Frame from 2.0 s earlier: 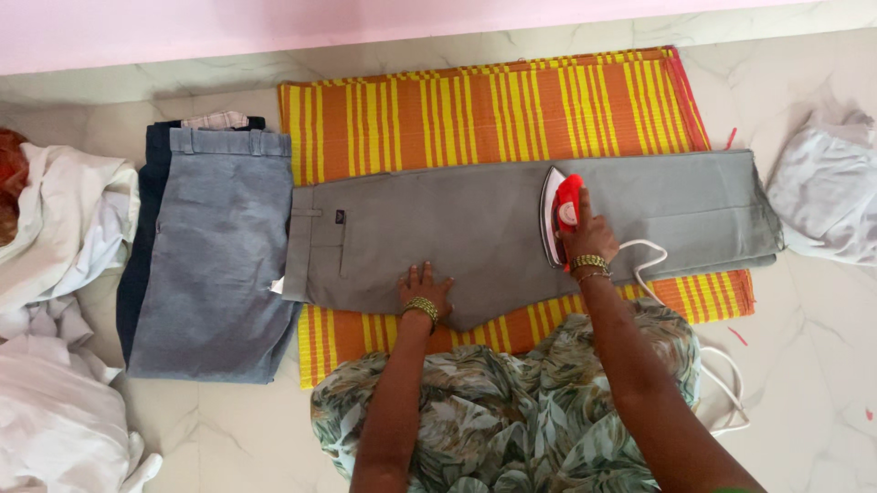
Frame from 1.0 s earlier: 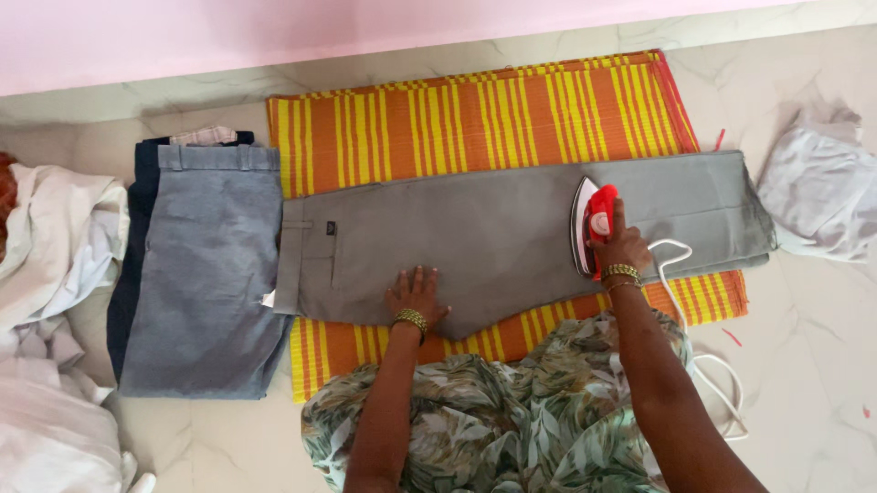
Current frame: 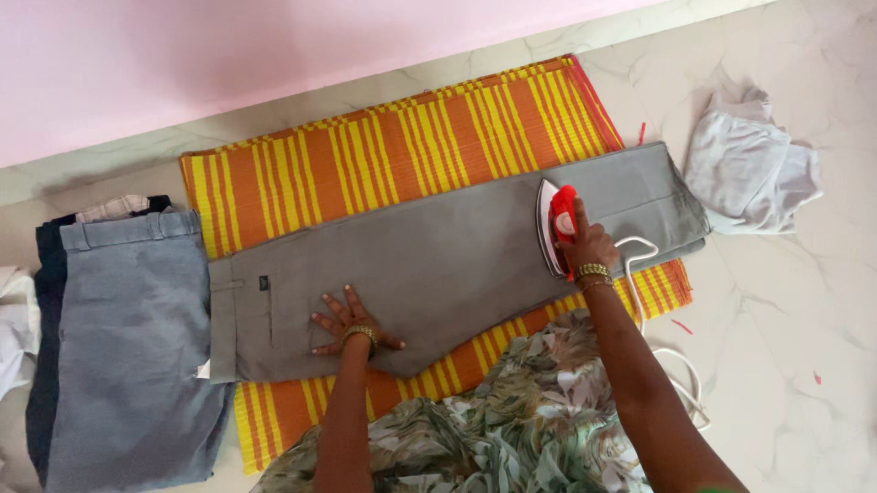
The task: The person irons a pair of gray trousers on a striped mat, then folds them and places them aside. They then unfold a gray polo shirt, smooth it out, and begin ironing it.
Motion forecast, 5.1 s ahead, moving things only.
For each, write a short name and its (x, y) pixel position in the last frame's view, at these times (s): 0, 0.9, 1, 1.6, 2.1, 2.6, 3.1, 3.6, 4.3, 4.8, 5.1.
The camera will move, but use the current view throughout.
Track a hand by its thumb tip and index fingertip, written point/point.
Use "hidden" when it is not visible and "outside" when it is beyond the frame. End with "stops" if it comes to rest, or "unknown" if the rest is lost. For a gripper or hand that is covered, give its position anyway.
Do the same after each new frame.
red and white corded iron: (558, 227) (594, 206) (594, 206) (615, 202) (626, 193) (643, 203) (647, 195) (653, 188) (635, 211) (617, 225) (604, 232)
right hand: (557, 248)/(580, 198) (588, 225)/(617, 175) (591, 225)/(619, 175) (612, 222)/(641, 174) (623, 211)/(650, 165) (641, 225)/(668, 175) (642, 213)/(674, 163) (648, 209)/(679, 157) (640, 232)/(657, 179) (635, 237)/(640, 193) (627, 242)/(625, 202)

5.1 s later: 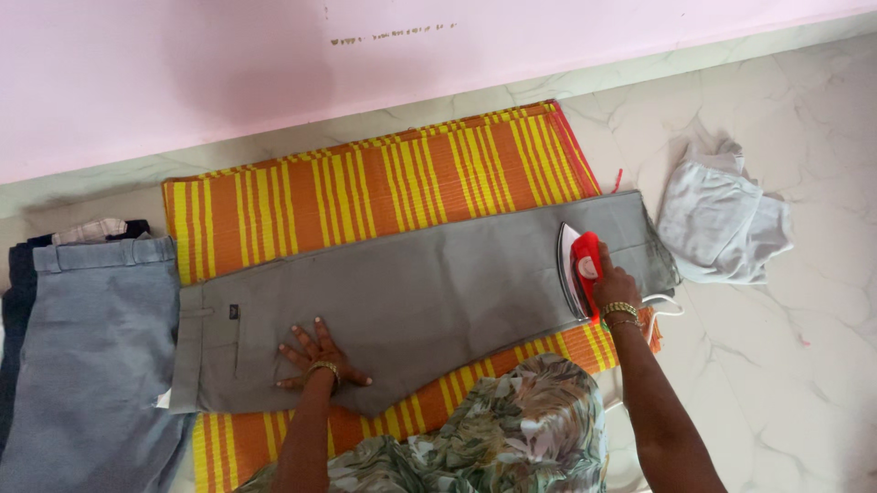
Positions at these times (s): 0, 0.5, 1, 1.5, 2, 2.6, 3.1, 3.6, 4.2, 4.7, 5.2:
red and white corded iron: (581, 270) (559, 281) (541, 286) (537, 286) (524, 261) (487, 300) (473, 278) (432, 303) (398, 311) (355, 320) (353, 306)
right hand: (603, 280)/(601, 241) (583, 289)/(580, 252) (563, 300)/(559, 260) (551, 297)/(554, 258) (540, 272)/(543, 229) (498, 316)/(506, 272) (486, 292)/(488, 248) (443, 319)/(446, 275) (402, 324)/(403, 280) (364, 339)/(355, 292) (354, 320)/(360, 283)

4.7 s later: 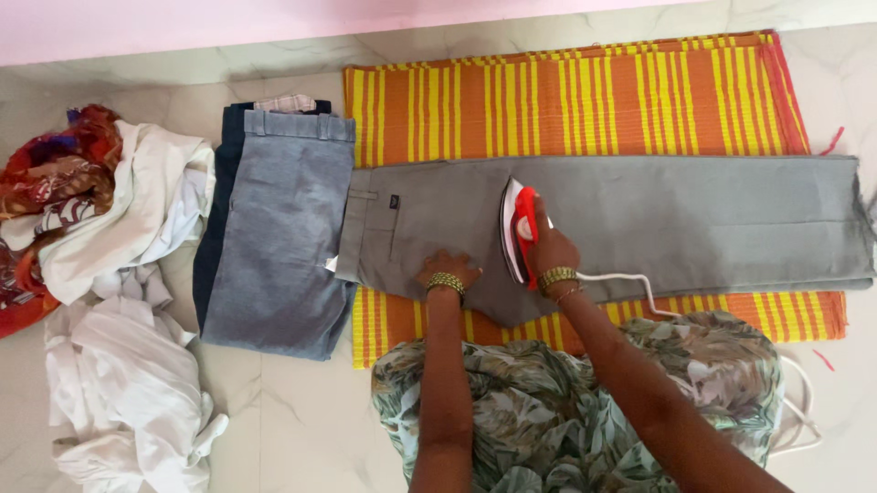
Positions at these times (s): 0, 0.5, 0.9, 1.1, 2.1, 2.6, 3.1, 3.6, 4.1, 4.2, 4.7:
red and white corded iron: (521, 230) (517, 218) (480, 251) (465, 220) (506, 266) (544, 239) (587, 226) (610, 214) (627, 231) stops
left hand: (480, 271)/(466, 257) (478, 282)/(463, 267) (482, 279)/(453, 259) (476, 286)/(451, 268) (478, 288)/(459, 269) (480, 281)/(462, 270) (478, 283)/(461, 271) (477, 283)/(461, 269) (475, 283)/(462, 262) stops
right hand: (537, 245)/(541, 197) (528, 225)/(543, 191) (502, 254)/(493, 227) (489, 214)/(479, 192) (517, 298)/(507, 251) (543, 265)/(550, 212) (580, 251)/(601, 195) (608, 242)/(628, 185) (675, 243)/(681, 235) (673, 279)/(679, 274) outside

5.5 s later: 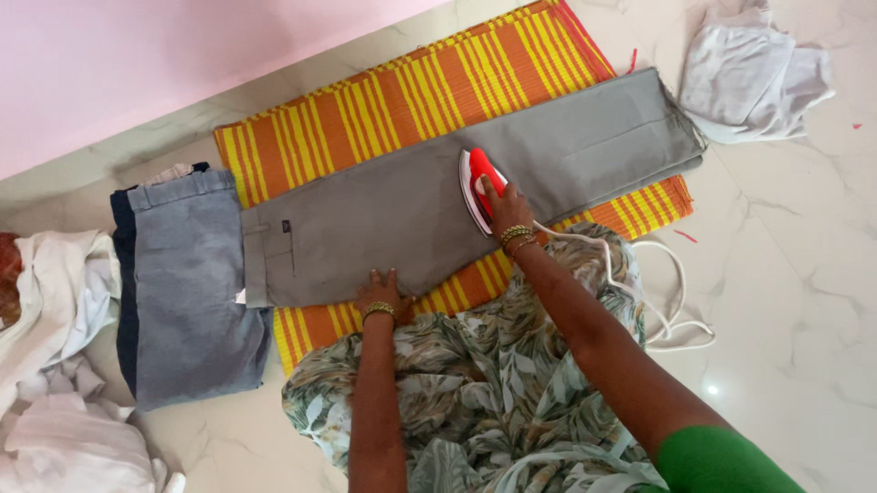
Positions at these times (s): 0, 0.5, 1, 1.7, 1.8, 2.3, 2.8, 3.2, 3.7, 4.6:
red and white corded iron: (482, 189) (528, 165) (590, 167) (603, 162) (624, 157) (685, 245) (684, 250) (693, 254) outside (681, 218)
left hand: (414, 298)/(390, 269) (415, 303)/(389, 267) (417, 303)/(390, 267) (416, 304)/(389, 267) (415, 302)/(388, 269) (412, 295)/(391, 261) (407, 279)/(385, 265) (353, 250)/(332, 252) (349, 250)/(333, 251) (339, 257)/(323, 260)
right hand: (497, 218)/(485, 175) (547, 181)/(533, 146) (603, 200)/(602, 149) (603, 150)/(619, 140) (624, 157)/(644, 144) (672, 259)/(700, 255) (678, 266)/(710, 263) (685, 268)/(708, 263) (869, 284)/outside (678, 233)/(705, 231)

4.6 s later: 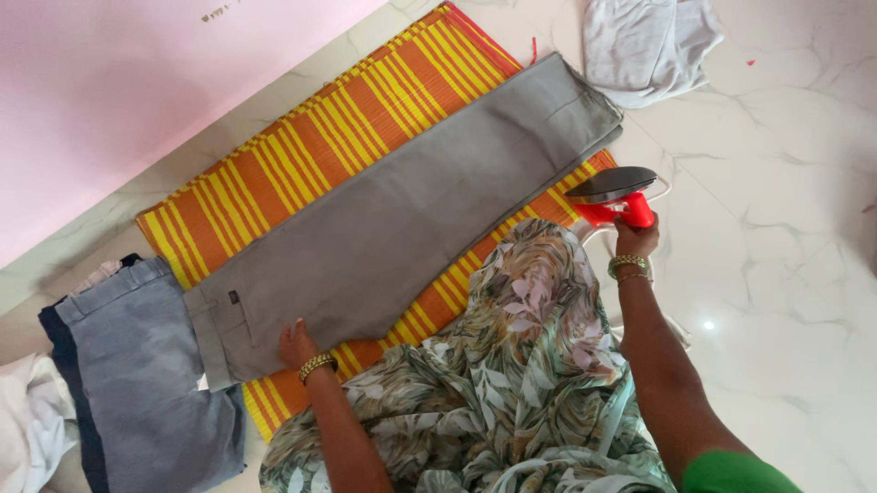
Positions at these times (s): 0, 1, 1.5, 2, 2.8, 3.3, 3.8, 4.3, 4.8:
red and white corded iron: (612, 194) (627, 222) stops
gray trousers: (404, 233) (392, 236) (379, 275) (463, 201) (471, 208) (392, 258) (150, 263) (78, 396) (150, 387)
left hand: (298, 314)/(284, 321) (200, 342)/(225, 353) (204, 329)/(220, 325) (470, 251)/(446, 229) (393, 245)/(389, 244) (378, 250)/(394, 248) outside outside (215, 476)/outside
right hand: (614, 209)/(637, 200) (602, 266)/(614, 257) (592, 267)/(593, 259) (592, 269)/(591, 258) (592, 270)/(592, 259) (593, 266)/(594, 257) (592, 260)/(597, 250) (585, 258)/(589, 251) (587, 257)/(590, 252)

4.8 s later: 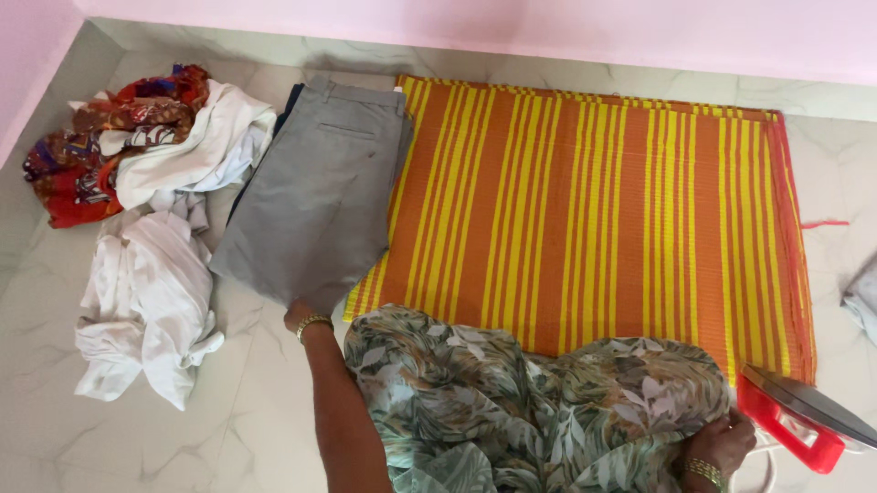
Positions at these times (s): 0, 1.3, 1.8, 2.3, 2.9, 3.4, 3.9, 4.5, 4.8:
light gray polo shirt: (863, 296) (863, 296) outside (690, 211) (529, 246) (496, 259) (498, 276) (512, 283) (551, 289)
left hand: (306, 288)/(287, 301) (579, 327)/(586, 288) (597, 348)/(584, 292) (551, 240)/(558, 242) (488, 262)/(474, 247) (438, 277)/(425, 264) (477, 241)/(467, 233) (486, 308)/(482, 289) (410, 282)/(408, 274)
right hand: (728, 408)/(735, 407) outside outside (634, 306)/(637, 281) (538, 322)/(541, 311) (550, 243)/(565, 233) (478, 347)/(473, 333) (629, 295)/(613, 300) (792, 348)/(788, 342)

